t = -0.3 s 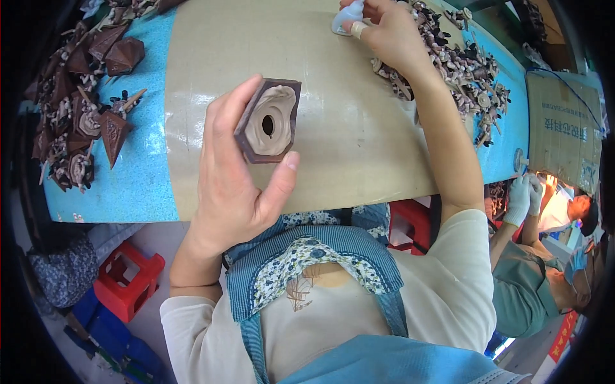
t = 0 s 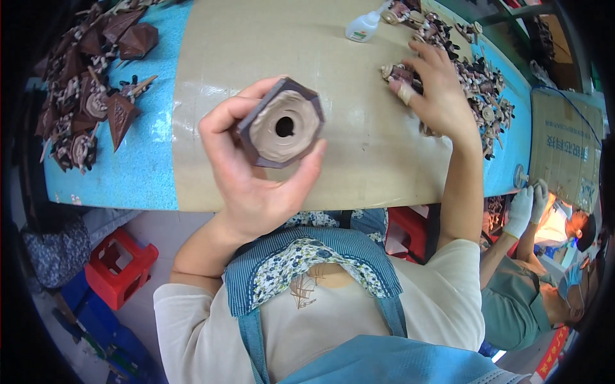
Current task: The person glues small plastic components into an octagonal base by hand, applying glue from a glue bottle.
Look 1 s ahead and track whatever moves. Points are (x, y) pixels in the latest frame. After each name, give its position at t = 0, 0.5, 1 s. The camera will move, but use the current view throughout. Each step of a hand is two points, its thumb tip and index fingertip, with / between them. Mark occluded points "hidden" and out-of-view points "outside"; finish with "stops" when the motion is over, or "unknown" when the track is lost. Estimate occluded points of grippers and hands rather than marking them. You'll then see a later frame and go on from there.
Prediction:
brown octagonal base: (283, 124) (300, 139) (303, 130)
small plastic figure with round beige disc: (399, 75) (411, 92) (423, 104)
left hand: (318, 148)/(254, 104) (353, 150)/(268, 114) (350, 166)/(269, 98)
right hand: (398, 82)/(408, 52) (407, 101)/(410, 77) (410, 120)/(426, 86)

